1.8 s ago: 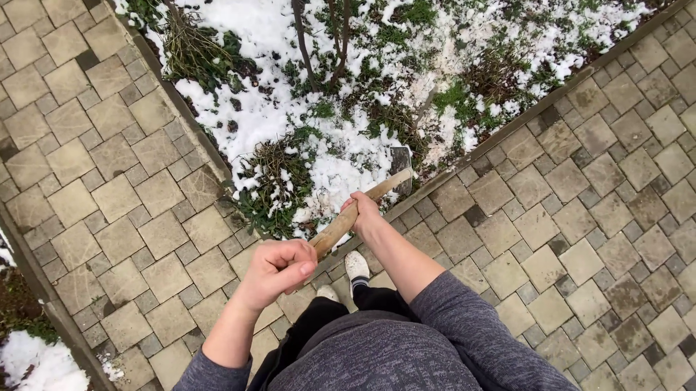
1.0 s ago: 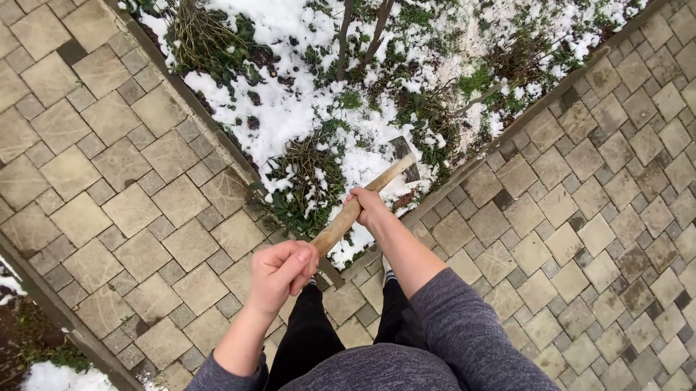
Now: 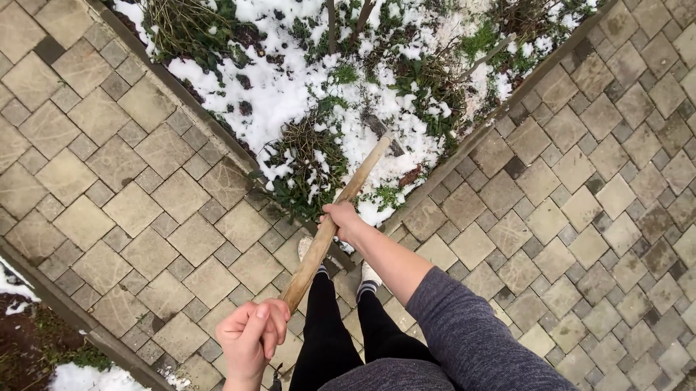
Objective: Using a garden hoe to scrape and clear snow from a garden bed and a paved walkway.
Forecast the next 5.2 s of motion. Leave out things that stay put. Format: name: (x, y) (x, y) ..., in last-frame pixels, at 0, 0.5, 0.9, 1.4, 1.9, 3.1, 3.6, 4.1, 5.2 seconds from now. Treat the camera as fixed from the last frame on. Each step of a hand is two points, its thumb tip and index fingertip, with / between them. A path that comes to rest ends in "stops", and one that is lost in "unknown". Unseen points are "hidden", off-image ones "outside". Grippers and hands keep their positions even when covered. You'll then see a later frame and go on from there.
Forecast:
wooden-handled shovel: (348, 193) (393, 197) (370, 208) (420, 289) (417, 331) (359, 335) (373, 297) (374, 287) (356, 325)
left hand: (266, 306)/(268, 337) (341, 263)/(337, 288) (327, 268)/(317, 294) outside outside unknown
right hand: (325, 208)/(331, 208) (370, 197)/(374, 200) (349, 191)/(350, 195) (389, 254)/(388, 253) (385, 283)/(387, 284) (337, 378)/(341, 384) (361, 321)/(365, 324) (364, 313)/(364, 312) (349, 330)/(351, 330)

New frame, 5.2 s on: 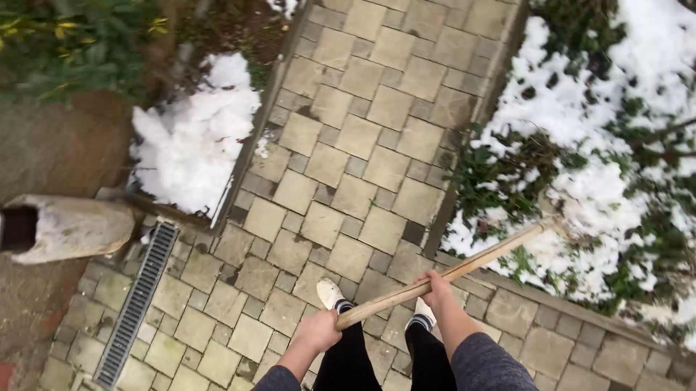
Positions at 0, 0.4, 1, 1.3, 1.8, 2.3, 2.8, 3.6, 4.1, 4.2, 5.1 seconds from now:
wooden-handled shovel: (451, 274) (354, 237) (226, 204) (172, 194) (160, 204) (220, 218) (370, 250) (403, 304) (450, 303) (465, 301) (554, 174)
left hand: (334, 333)/(334, 328) (249, 342)/(249, 339) (207, 348)/(205, 353) (215, 297)/(206, 317) (186, 340)/(175, 348) (135, 359)/(127, 359) (228, 324)/(227, 315) (268, 368)/(256, 348) (346, 372)/(333, 364) (377, 371)/(366, 355) (546, 84)/(540, 96)
right hand: (426, 272)/(426, 274) (335, 247)/(336, 249) (233, 232)/(238, 228) (194, 223)/(205, 206) (177, 234)/(190, 221) (229, 235)/(237, 232) (342, 242)/(351, 244) (366, 296)/(368, 296) (404, 287)/(404, 288) (420, 285)/(419, 285) (538, 191)/(527, 199)

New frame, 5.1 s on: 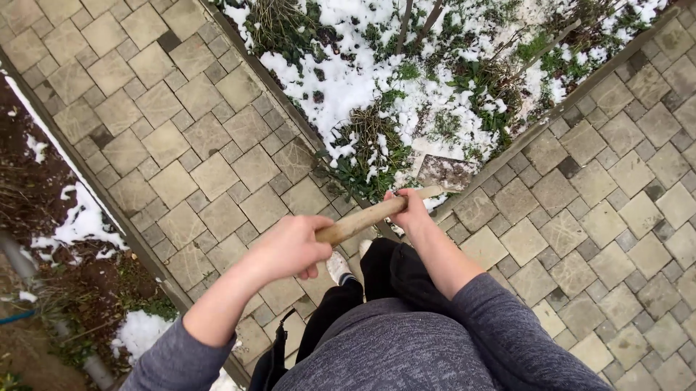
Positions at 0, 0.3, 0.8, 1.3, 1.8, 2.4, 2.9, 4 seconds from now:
wooden-handled shovel: (391, 206) (392, 147) (394, 109) (372, 70) (377, 81) (383, 1) (398, 38) outside
left hand: (329, 253)/(333, 231) (359, 117)/(358, 115) (384, 24)/(382, 40) outside (329, 3)/(330, 20) outside outside outside
right hand: (397, 191)/(398, 196) (399, 149)/(400, 156) (392, 131)/(389, 140) (376, 101)/(374, 110) (381, 101)/(379, 115) outside/(368, 19) (401, 57)/(401, 74) (369, 14)/(378, 41)

